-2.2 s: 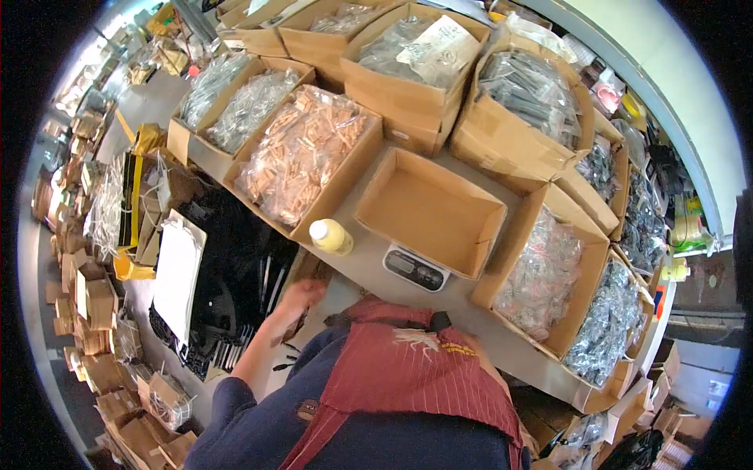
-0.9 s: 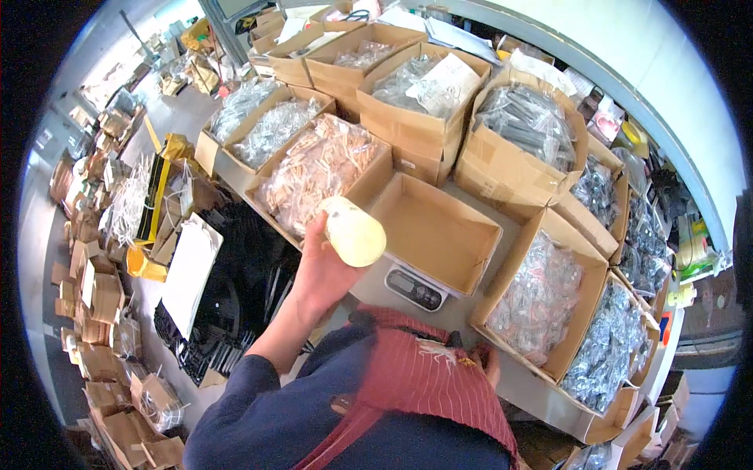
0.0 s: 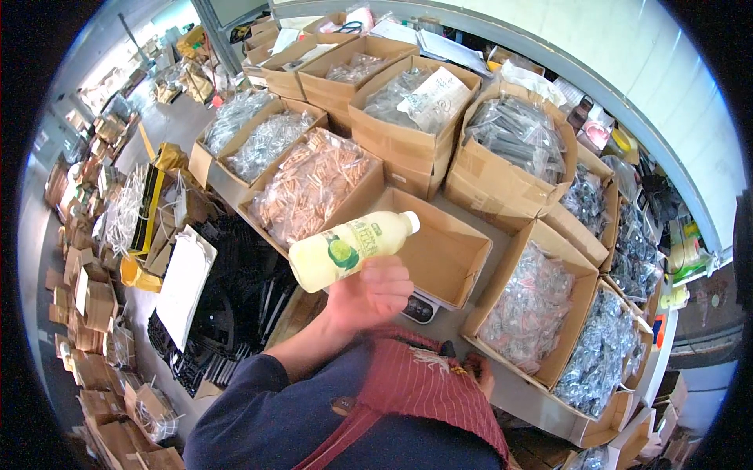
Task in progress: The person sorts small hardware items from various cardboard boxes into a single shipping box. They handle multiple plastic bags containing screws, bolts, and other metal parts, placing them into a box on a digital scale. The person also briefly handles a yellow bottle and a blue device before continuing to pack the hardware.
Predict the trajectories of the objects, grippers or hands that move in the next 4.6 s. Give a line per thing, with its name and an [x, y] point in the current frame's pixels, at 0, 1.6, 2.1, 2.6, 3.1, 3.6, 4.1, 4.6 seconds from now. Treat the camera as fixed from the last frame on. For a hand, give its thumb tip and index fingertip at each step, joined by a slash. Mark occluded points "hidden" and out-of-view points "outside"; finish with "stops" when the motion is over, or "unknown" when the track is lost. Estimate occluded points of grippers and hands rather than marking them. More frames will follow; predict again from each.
yellow drink bottle with white cap: [351, 249] [381, 291] [380, 288] [333, 253] [333, 266] [341, 269] stops
left hand: [369, 250]/[362, 266] [365, 305]/[346, 316] [354, 303]/[341, 312] [320, 259]/[312, 265] [338, 281]/[327, 255] [346, 285]/[330, 262] [345, 294]/[321, 265] [332, 324]/[331, 320]
right hand: [470, 367]/[472, 357] [403, 305]/[423, 266] [425, 323]/[422, 261] [539, 391]/[443, 255] [530, 382]/[461, 286] [513, 368]/[455, 286] [505, 371]/[449, 290] [508, 384]/[458, 348]

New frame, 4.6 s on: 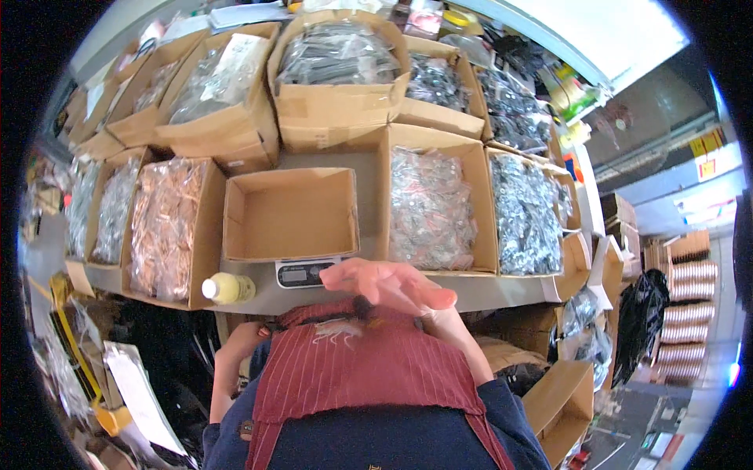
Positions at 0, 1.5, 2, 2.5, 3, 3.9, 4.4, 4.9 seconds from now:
left hand: [267, 334]/[264, 331] [234, 342]/[232, 331] [235, 346]/[230, 335] [238, 312]/[230, 299] [240, 285]/[230, 272] [232, 351]/[216, 340] [254, 360]/[233, 353] [273, 364]/[263, 350]
right hand: [448, 306]/[374, 299] [358, 427]/[365, 426] [357, 375]/[377, 394] [384, 341]/[386, 344] [446, 287]/[424, 268] [550, 229]/[546, 230] [587, 231]/[578, 228] [600, 252]/[596, 227]

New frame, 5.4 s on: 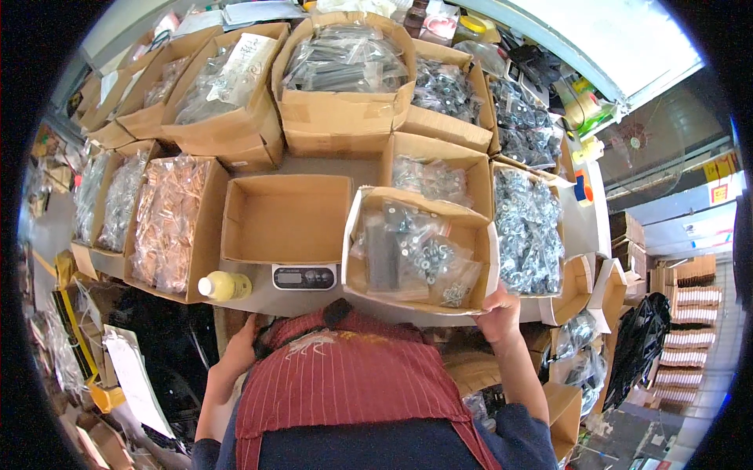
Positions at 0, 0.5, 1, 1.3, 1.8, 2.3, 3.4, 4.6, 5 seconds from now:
small white-edged cardboard box of bagged hardware: [420, 253] [413, 262] [411, 261] [409, 262] [415, 258] [416, 259] [404, 253] stops
small clear bag of dark screws: hidden hidden hidden [416, 238] [363, 268] [356, 270] [169, 188] [139, 156] [110, 90]
left hand: [265, 344]/[255, 312] [264, 330]/[270, 313] [301, 321]/[310, 282] [318, 298]/[329, 268] [327, 285]/[334, 255] [332, 289]/[333, 244] [159, 196]/[168, 189] [132, 170]/[133, 164] [100, 105]/[111, 104]
right hand: [488, 300]/[479, 262] [485, 291]/[495, 296] [408, 236]/[409, 217] [417, 226]/[410, 221] [371, 268]/[367, 252] [369, 271]/[365, 251] [437, 263]/[445, 237] [436, 250]/[437, 242] [431, 245]/[429, 239]

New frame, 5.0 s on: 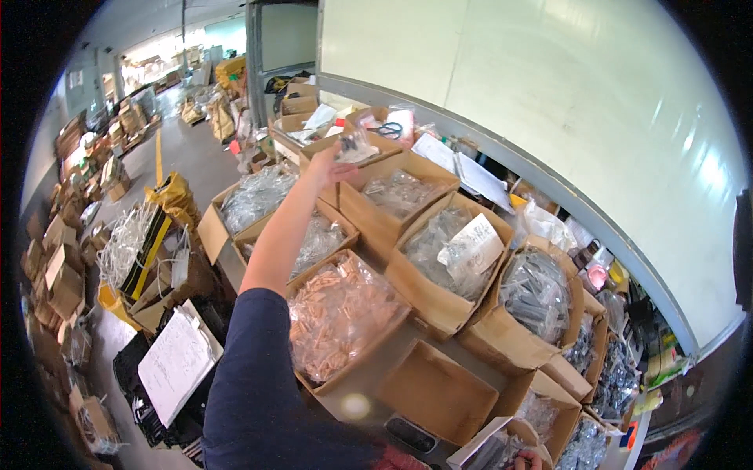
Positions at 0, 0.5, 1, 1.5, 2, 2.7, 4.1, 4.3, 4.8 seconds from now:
small white-edged cardboard box of bagged hardware: [500, 450] [500, 450] [500, 450] [497, 462] [490, 462] stops
left hand: [337, 150]/[344, 159] [407, 246]/[413, 245] [421, 338]/[445, 327] [495, 427]/[521, 412] [500, 436]/[526, 415] stops
right hand: [518, 457]/[518, 453] [517, 465]/[522, 458] outside/[550, 468] outside outside stops

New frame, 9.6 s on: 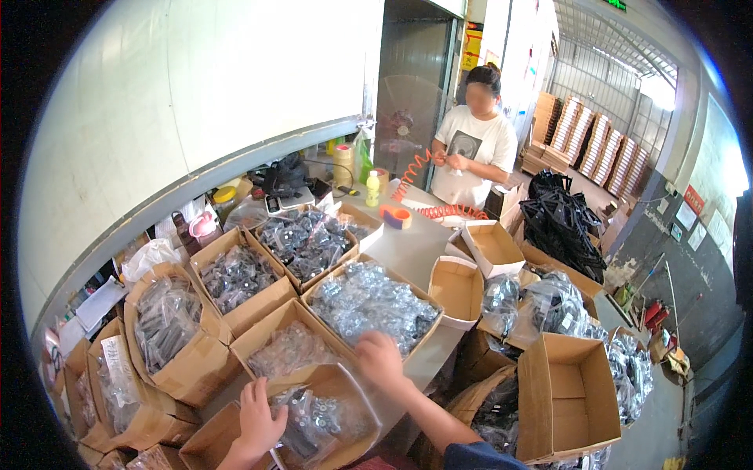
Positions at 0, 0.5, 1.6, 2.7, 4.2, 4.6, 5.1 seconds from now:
left hand: [284, 411]/[263, 380] [284, 410]/[265, 380] [283, 409]/[265, 380] [283, 409]/[265, 380] [283, 408]/[265, 379] [283, 407]/[265, 378] [270, 405]/[265, 379]

